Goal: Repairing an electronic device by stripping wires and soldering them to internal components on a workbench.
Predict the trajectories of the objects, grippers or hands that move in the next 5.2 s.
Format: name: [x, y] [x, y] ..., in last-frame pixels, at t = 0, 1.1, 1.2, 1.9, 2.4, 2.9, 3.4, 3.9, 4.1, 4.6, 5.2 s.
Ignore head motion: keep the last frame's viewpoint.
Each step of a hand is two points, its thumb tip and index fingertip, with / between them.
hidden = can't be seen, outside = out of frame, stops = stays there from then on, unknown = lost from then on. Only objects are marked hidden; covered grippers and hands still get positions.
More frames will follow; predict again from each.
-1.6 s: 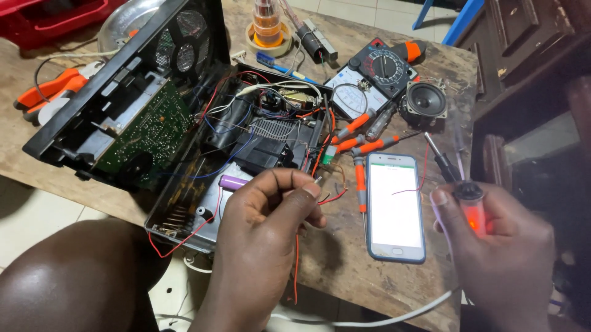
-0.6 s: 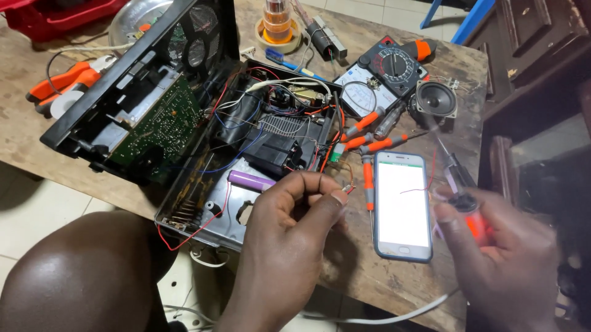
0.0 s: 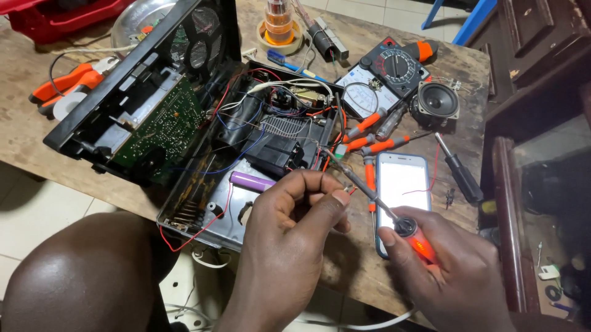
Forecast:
soldering iron with orange handle: [404, 226] [399, 227] [399, 227] [397, 227] [396, 227] [396, 227] [401, 223] [402, 222] [405, 217] [433, 217] [473, 194]
small clear LED: [348, 188] [342, 185] [342, 185] [342, 185] [340, 184] [341, 184] [341, 182] [345, 184] [351, 190] [362, 202] [361, 202]
left hand: [337, 201]/[346, 201] [330, 200]/[344, 199] [329, 199]/[343, 200] [329, 201]/[344, 199] [327, 201]/[343, 197] [328, 200]/[343, 200] [328, 198]/[342, 197] [334, 199]/[344, 199] [340, 204]/[348, 203] [346, 215]/[351, 201] [346, 215]/[350, 202]
right hand: [390, 241]/[395, 218] [384, 239]/[391, 218] [383, 238]/[390, 218] [384, 239]/[390, 216] [382, 240]/[389, 220] [382, 240]/[388, 222] [386, 240]/[389, 222] [385, 238]/[387, 223] [389, 230]/[371, 221] [405, 225]/[407, 216] [446, 199]/[446, 201]

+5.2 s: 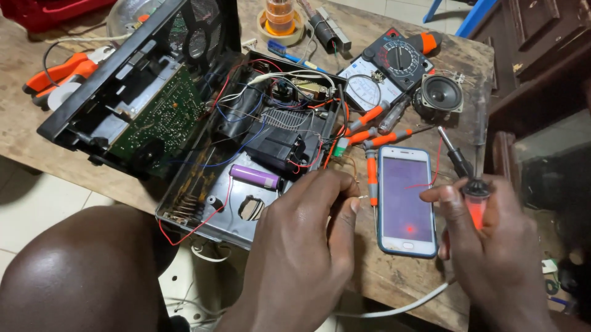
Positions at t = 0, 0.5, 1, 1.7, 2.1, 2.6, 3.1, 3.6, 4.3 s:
soldering iron with orange handle: [475, 189] [465, 188] [454, 189] [466, 182] [472, 181] [472, 180] [479, 179] [507, 173] [509, 173]
short loose red wire: [436, 175] [436, 175] [439, 174] [436, 197] hidden hidden hidden [447, 202] [450, 202]
right hand: [447, 194]/[447, 196] [435, 205]/[441, 194] [430, 200]/[441, 185] [446, 192]/[451, 172] [455, 196]/[464, 174] [452, 197]/[457, 179] [456, 197]/[458, 179] [468, 188]/[467, 178] [471, 186]/[469, 180]

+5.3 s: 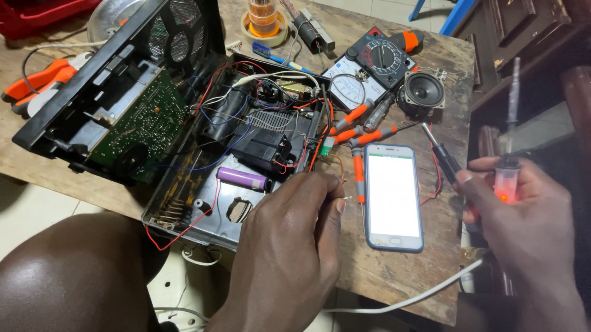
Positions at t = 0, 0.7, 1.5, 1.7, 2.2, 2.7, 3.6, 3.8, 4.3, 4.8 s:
soldering iron with orange handle: [507, 163] [454, 174] [447, 174] [445, 172] [456, 169] [476, 165] [491, 164] [494, 162] [498, 162] [403, 202]
short loose red wire: [440, 186] [440, 186] [440, 186] [437, 190] [431, 198] [440, 191] [442, 185] stops
right hand: [465, 182]/[472, 171] [434, 198]/[432, 177] [430, 198]/[431, 178] [430, 193]/[434, 175] [441, 187]/[445, 171] [450, 181]/[451, 176] [451, 180]/[457, 176] [450, 182]/[457, 179] [461, 172]/[461, 169] [403, 208]/[372, 210]

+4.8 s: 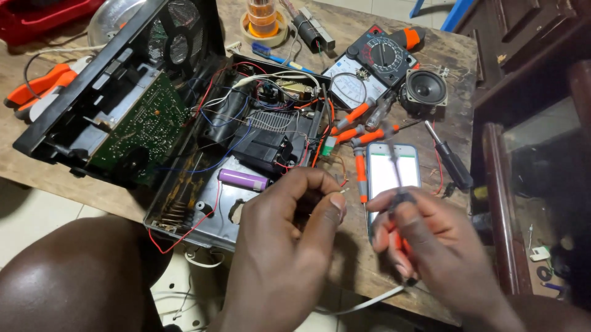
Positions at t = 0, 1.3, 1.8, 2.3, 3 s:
soldering iron with orange handle: [403, 201] [382, 225] stops
small clear LED: [344, 190] [325, 178] stops
left hand: [334, 209]/[340, 200] [312, 196]/[326, 192] [313, 197]/[324, 190] [313, 197]/[327, 193] [316, 197]/[330, 196]
right hand: [403, 207]/[372, 209] [363, 238]/[363, 251] stops

